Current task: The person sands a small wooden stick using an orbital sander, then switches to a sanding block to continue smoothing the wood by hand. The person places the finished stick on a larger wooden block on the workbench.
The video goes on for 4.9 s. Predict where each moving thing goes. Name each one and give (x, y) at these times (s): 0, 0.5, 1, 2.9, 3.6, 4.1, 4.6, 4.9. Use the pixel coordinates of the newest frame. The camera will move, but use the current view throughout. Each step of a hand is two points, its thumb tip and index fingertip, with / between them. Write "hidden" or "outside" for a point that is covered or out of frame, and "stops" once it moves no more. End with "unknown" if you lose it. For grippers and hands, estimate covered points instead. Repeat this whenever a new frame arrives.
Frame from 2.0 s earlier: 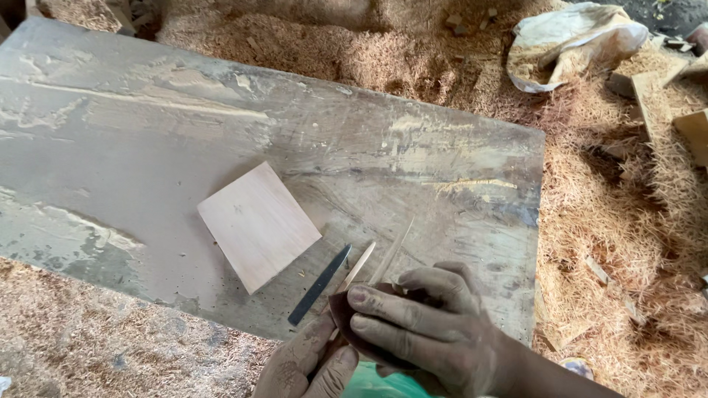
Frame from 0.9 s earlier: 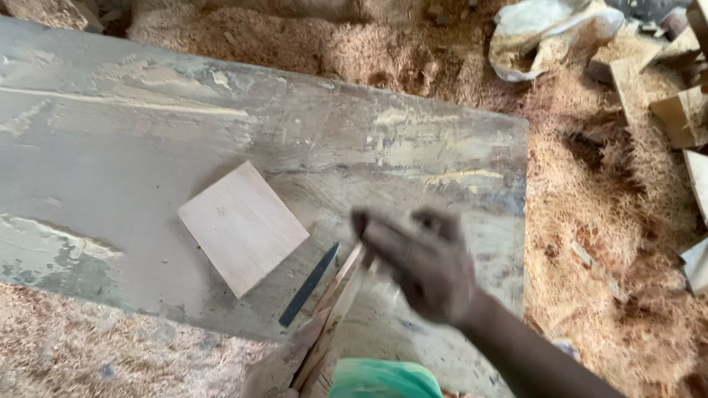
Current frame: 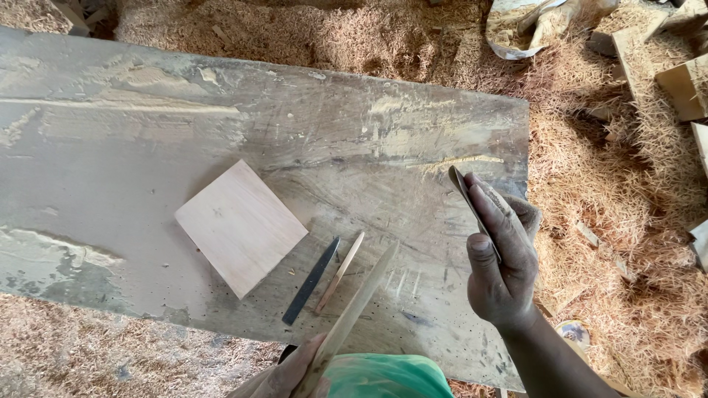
folded dark sandpaper: (472, 210) (456, 221) (451, 212) (425, 232) (398, 259) (421, 219) (435, 245) (450, 274)
pale pointed wooden stick: (352, 313) (350, 312) (346, 315) hidden hidden (342, 307) (317, 244) (319, 229)
right hand: (471, 237)/(472, 193) (458, 265)/(457, 217) (468, 248)/(455, 200) (433, 285)/(430, 236) (426, 285)/(407, 215) (425, 267)/(407, 212) (444, 257)/(441, 240) (454, 286)/(451, 269)

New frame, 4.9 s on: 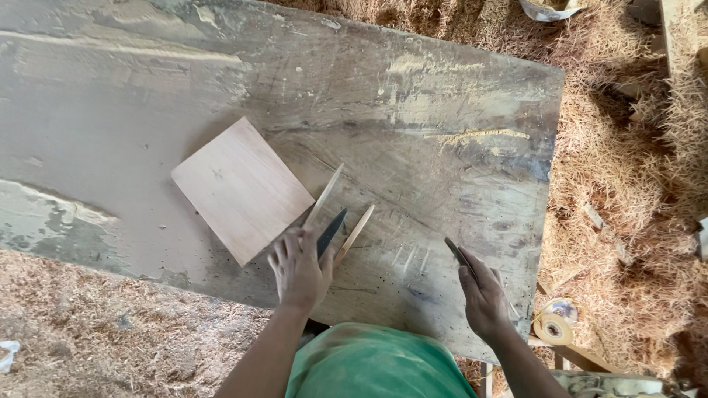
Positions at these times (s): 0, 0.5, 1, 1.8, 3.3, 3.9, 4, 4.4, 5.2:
folded dark sandpaper: (458, 255) (442, 221) (376, 223) (373, 219) (373, 239) (365, 276) (416, 212) (363, 298) (373, 269)
pale pointed wooden stick: (322, 200) (319, 217) stops
reddish-tan pointed wooden stick: (353, 237) (369, 238) outside hidden hidden hidden hidden hidden hidden
left hand: (330, 254)/(315, 234) (348, 263)/(358, 263) (348, 305)/(356, 279) (332, 314)/(336, 270) (332, 318)/(317, 326) (319, 322)/(312, 331) (318, 323)/(314, 334) (325, 324)/(316, 337) (335, 326)/(330, 283)
right hand: (461, 269)/(459, 249) (457, 238)/(449, 212) (380, 258)/(371, 224) (378, 240)/(357, 222) (395, 266)/(381, 237) (388, 278)/(378, 250) (395, 270)/(387, 233) (383, 282)/(374, 254) (402, 270)/(399, 242)

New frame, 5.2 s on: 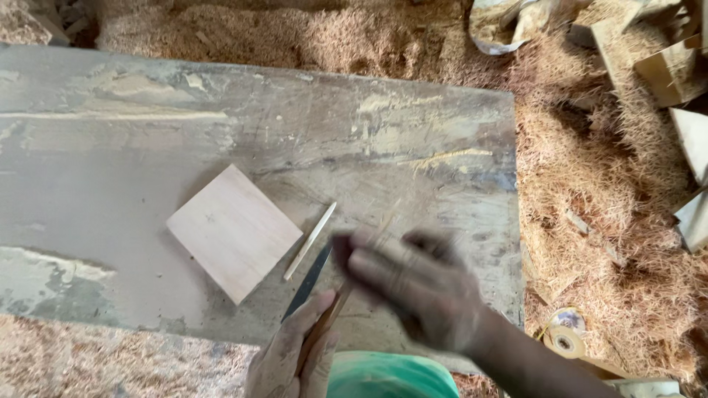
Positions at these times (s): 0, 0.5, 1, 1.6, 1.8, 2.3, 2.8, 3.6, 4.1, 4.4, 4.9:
folded dark sandpaper: (356, 268) (368, 266) (357, 289) (367, 242) (338, 318) (343, 297) (395, 229) (379, 244) (393, 222) (368, 246) (395, 210)
reddish-tan pointed wooden stick: (344, 291) (355, 285) (355, 271) (347, 304) (366, 264) (373, 267) (364, 291) (357, 297) (361, 292) (363, 296) (372, 283)
left hand: (330, 332)/(323, 293) (339, 332)/(327, 294) (339, 329)/(324, 292) (349, 339)/(337, 287) (344, 346)/(339, 291) (346, 352)/(348, 293) (353, 347)/(359, 295) (339, 327)/(337, 289) (346, 336)/(334, 299) (357, 341)/(366, 301) (365, 332)/(362, 288)
right hand: (382, 267)/(375, 240) (391, 268)/(391, 242) (384, 273)/(379, 244) (355, 275)/(352, 245) (368, 307)/(369, 285) (370, 280)/(359, 259) (393, 256)/(390, 224) (376, 278)/(369, 253) (390, 258)/(381, 227) (374, 266)/(366, 245) (393, 250)/(377, 229)

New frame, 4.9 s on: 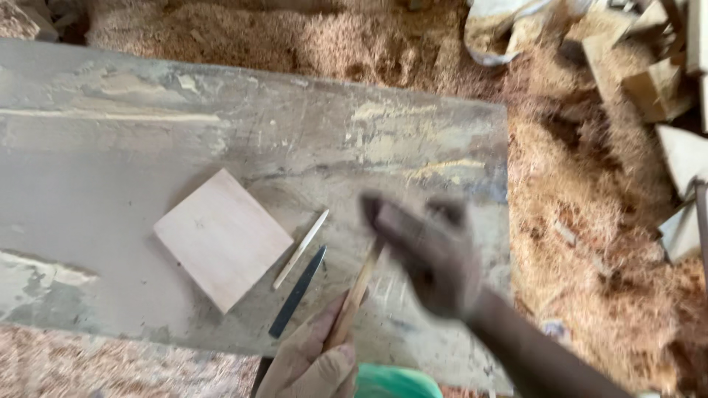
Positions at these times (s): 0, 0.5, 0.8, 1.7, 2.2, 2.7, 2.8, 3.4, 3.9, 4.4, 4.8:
folded dark sandpaper: (382, 221) (402, 197) (396, 208) (396, 202) (452, 212) (436, 217) (391, 230) (365, 274) (384, 250) (515, 174) (533, 179)
reddish-tan pointed wooden stick: (357, 292) (365, 272) (356, 278) (337, 278) (346, 272) (341, 271) (339, 283) (337, 301) (345, 296) (348, 283) (360, 290)
left hand: (350, 343)/(348, 296) (343, 326)/(341, 296) (329, 330)/(334, 298) (316, 341)/(317, 307) (317, 335)/(318, 310) (314, 337)/(332, 315) (316, 340)/(336, 316) (324, 341)/(335, 316) (331, 343)/(334, 315) (314, 344)/(321, 321) (322, 350)/(331, 328)
right hand: (379, 262)/(362, 241) (412, 242)/(400, 212) (436, 243)/(415, 212) (437, 251)/(425, 210) (449, 243)/(424, 187) (432, 253)/(449, 208) (390, 263)/(401, 222) (375, 277)/(387, 248) (370, 279)/(387, 248) (514, 212)/(521, 156) (534, 217)/(542, 161)

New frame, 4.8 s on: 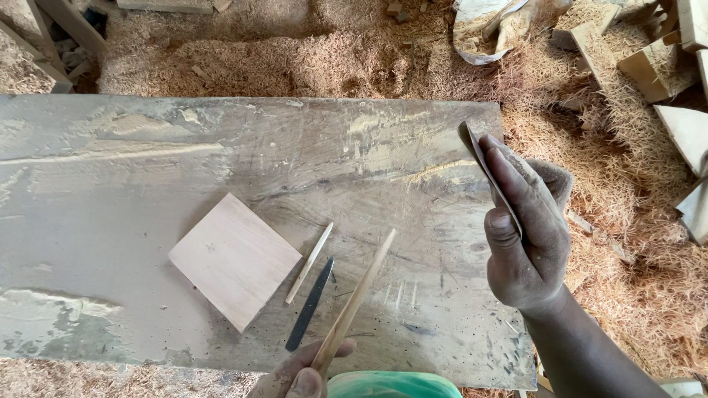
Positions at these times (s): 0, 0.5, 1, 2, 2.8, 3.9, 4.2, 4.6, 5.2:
folded dark sandpaper: (487, 177) (465, 221) (359, 291) (378, 261) (395, 243) (380, 239) (357, 274) (352, 271) (369, 234)
reddish-tan pointed wooden stick: (355, 301) (363, 309) (342, 319) (350, 311) (345, 314) (335, 309) (352, 295) (346, 306) (348, 294)
left hand: (319, 363)/(331, 341) (333, 352)/(338, 333) (332, 354)/(324, 323) (339, 361)/(327, 327) (331, 349)/(324, 327) (328, 337)/(319, 316) (334, 345)/(339, 311) (343, 350)/(336, 299) (341, 345)/(350, 307)
right hand: (492, 214)/(493, 159) (468, 263)/(474, 213) (378, 296)/(383, 267) (378, 303)/(377, 271) (376, 304)/(371, 268) (375, 286)/(361, 263) (372, 288)/(361, 265) (363, 280)/(353, 251) (368, 266)/(356, 249)

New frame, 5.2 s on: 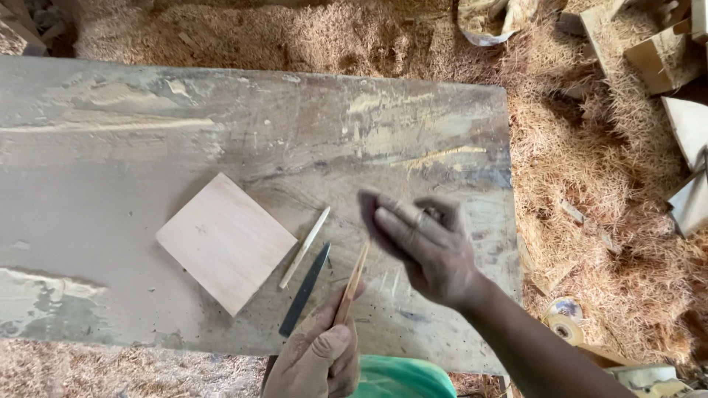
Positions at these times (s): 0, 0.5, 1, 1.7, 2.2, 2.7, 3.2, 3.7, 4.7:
folded dark sandpaper: (378, 223) (336, 263) (319, 305) (542, 261) hidden hidden hidden hidden hidden
pale pointed wooden stick: (305, 247) (305, 247) (305, 247) (305, 247) (311, 253) (318, 277) (331, 282) (247, 359) (126, 288)
reddish-tan pointed wooden stick: (353, 284) (341, 295) (335, 284) (309, 248) (319, 261) (329, 279) (335, 286) (271, 366) (179, 283)
dark metal knife blade: (304, 290) (304, 290) (304, 290) (304, 290) (304, 290) (304, 290) (354, 294) (425, 321) (227, 221)
left hand: (346, 336)/(354, 297) (328, 364)/(342, 290) (302, 364)/(352, 299) (294, 277)/(285, 271) (298, 284)/(280, 274) (313, 303)/(306, 302) (345, 307)/(350, 312) (297, 374)/(306, 381) (195, 291)/(213, 293)
right hand: (375, 256)/(365, 239) (363, 265)/(335, 255) (344, 266)/(320, 251) (547, 265)/(550, 263) (513, 287)/(528, 271) (442, 293)/(442, 279) (377, 324)/(373, 333) (413, 355)/(402, 366) (265, 246)/(268, 254)

